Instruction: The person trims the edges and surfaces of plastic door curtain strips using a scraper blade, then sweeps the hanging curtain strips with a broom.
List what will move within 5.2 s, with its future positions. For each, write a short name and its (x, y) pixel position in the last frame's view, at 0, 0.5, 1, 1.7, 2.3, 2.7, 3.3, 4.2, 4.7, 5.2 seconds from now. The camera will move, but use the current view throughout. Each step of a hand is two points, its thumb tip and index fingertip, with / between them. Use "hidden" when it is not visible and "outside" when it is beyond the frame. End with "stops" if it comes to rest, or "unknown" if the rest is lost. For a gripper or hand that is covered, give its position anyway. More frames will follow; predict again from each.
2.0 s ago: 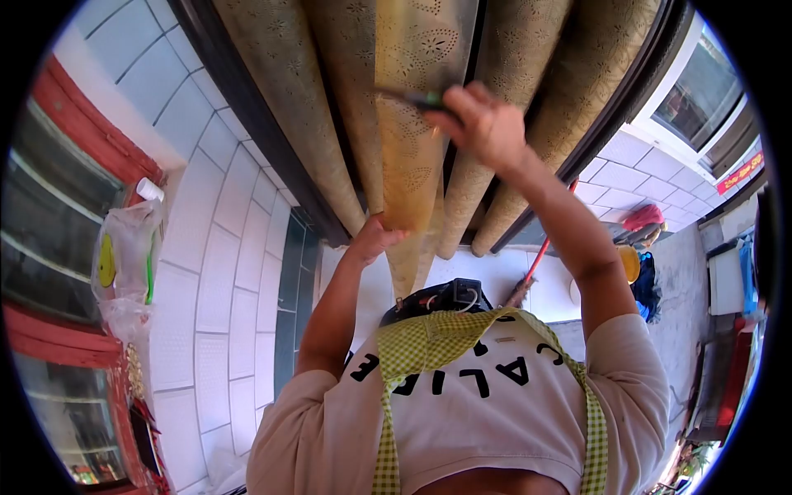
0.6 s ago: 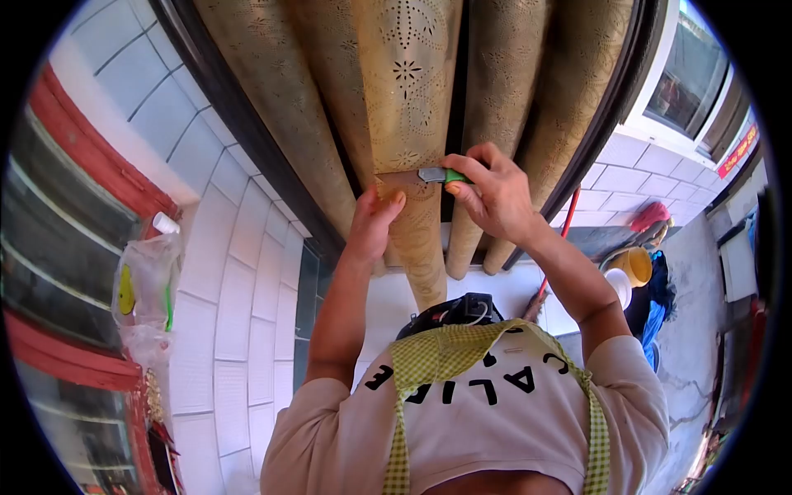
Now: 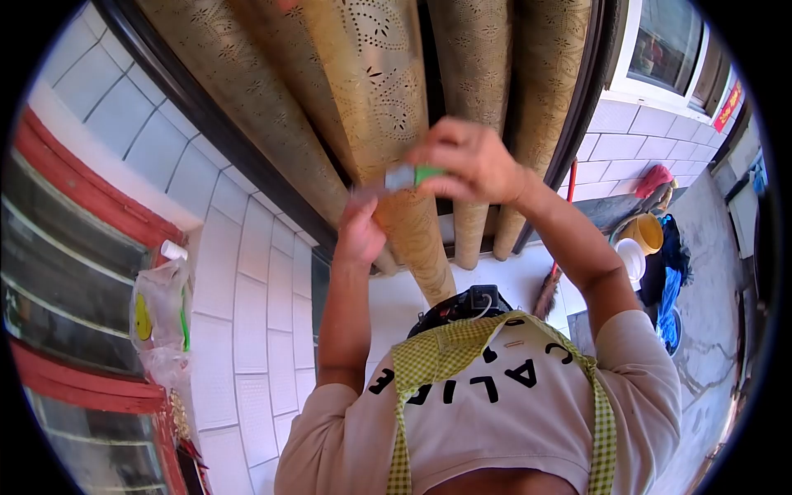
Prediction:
green-handled scraper knife: (408, 177) (423, 203) (412, 142) (434, 205) (451, 206) (450, 208) (439, 247) (356, 252) (183, 455) (176, 399)
amber patterned plastic curtain strip: (387, 118) (391, 116) (390, 104) (388, 113) (354, 63) (388, 94) (376, 98) (413, 107) stops
left hand: (366, 190)/(385, 178) (370, 194)/(382, 169) (370, 179)/(394, 162) (357, 185)/(385, 159) (409, 172)/(425, 155) (442, 178)/(448, 162) (410, 169)/(427, 162) (359, 272)/(358, 268) (171, 435)/(185, 438) (160, 395)/(179, 396)
right hand: (425, 191)/(413, 159) (442, 200)/(428, 179) (427, 145)/(432, 141) (451, 200)/(449, 189) (451, 214)/(458, 193) (444, 219)/(464, 193) (443, 231)/(450, 219) (434, 190)/(433, 192) (412, 219)/(412, 219) (426, 225)/(427, 223)

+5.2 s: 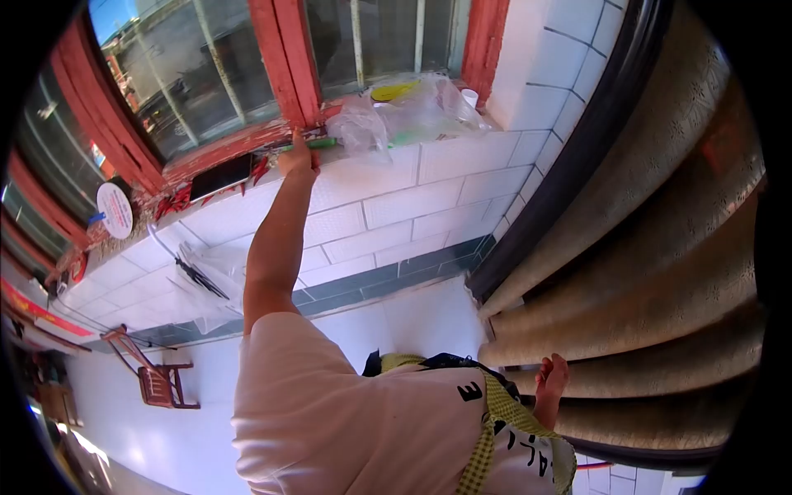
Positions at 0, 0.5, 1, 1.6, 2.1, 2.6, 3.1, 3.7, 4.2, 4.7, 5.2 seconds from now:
red-handled broom: (592, 467) (592, 467) (592, 467) (580, 470) (556, 474) outside outside hidden outside hidden hidden
left hand: (299, 126)/(306, 147) (423, 237)/(423, 226) (483, 305)/(484, 298) (350, 344)/(350, 350) (364, 366)/(362, 368) (552, 366)/(560, 348) (639, 365)/(637, 360) (620, 371)/(622, 360) (633, 344)/(633, 335) (622, 348)/(621, 337) (618, 350)/(616, 338)
right hand: (553, 356)/(554, 355) (557, 338)/(548, 334) (579, 440)/(585, 436) (568, 473)/(571, 470) (548, 480)/(550, 481) outside outside unknown

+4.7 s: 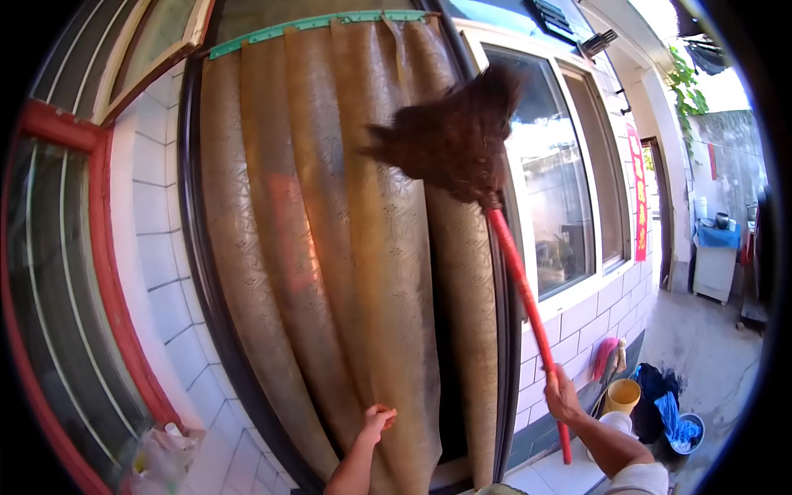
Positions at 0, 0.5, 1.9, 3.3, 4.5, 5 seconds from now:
red-handled broom: (510, 254) (392, 88) (431, 273) (278, 124) (317, 123) (251, 173)
amber patterned plastic curtain strip: (394, 247) (378, 247) (383, 245) (391, 268) (399, 268) (408, 278)
left hand: (395, 410)/(387, 410) (394, 414)/(385, 415) (389, 408)/(381, 406) (391, 421)/(390, 421) (401, 423)/(404, 424) (404, 424)/(406, 425)
right hand: (548, 372)/(544, 368) (405, 111)/(410, 126) (500, 342)/(488, 353) (296, 146)/(301, 140) (326, 126)/(336, 124) (311, 197)/(307, 184)

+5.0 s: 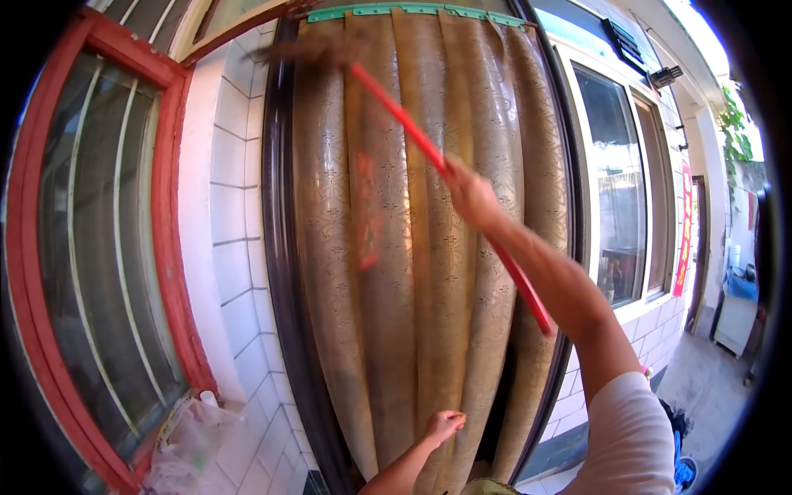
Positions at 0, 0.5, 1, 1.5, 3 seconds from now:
red-handled broom: (415, 134) (379, 142) (397, 168) (427, 417) (537, 364)
amber patterned plastic curtain strip: (443, 247) (443, 247) (443, 247) (443, 247) (463, 192)
amber patterned plastic curtain strip: (493, 272) (491, 258) (487, 283) (493, 277) (510, 215)
left hand: (464, 416)/(465, 418) (463, 419)/(464, 419) (458, 417)/(461, 419) (448, 447)/(444, 454) (489, 320)/(484, 316)
right hand: (449, 174)/(444, 161) (415, 168)/(412, 157) (428, 212)/(430, 190) (513, 480)/(507, 467) (573, 464)/(571, 452)

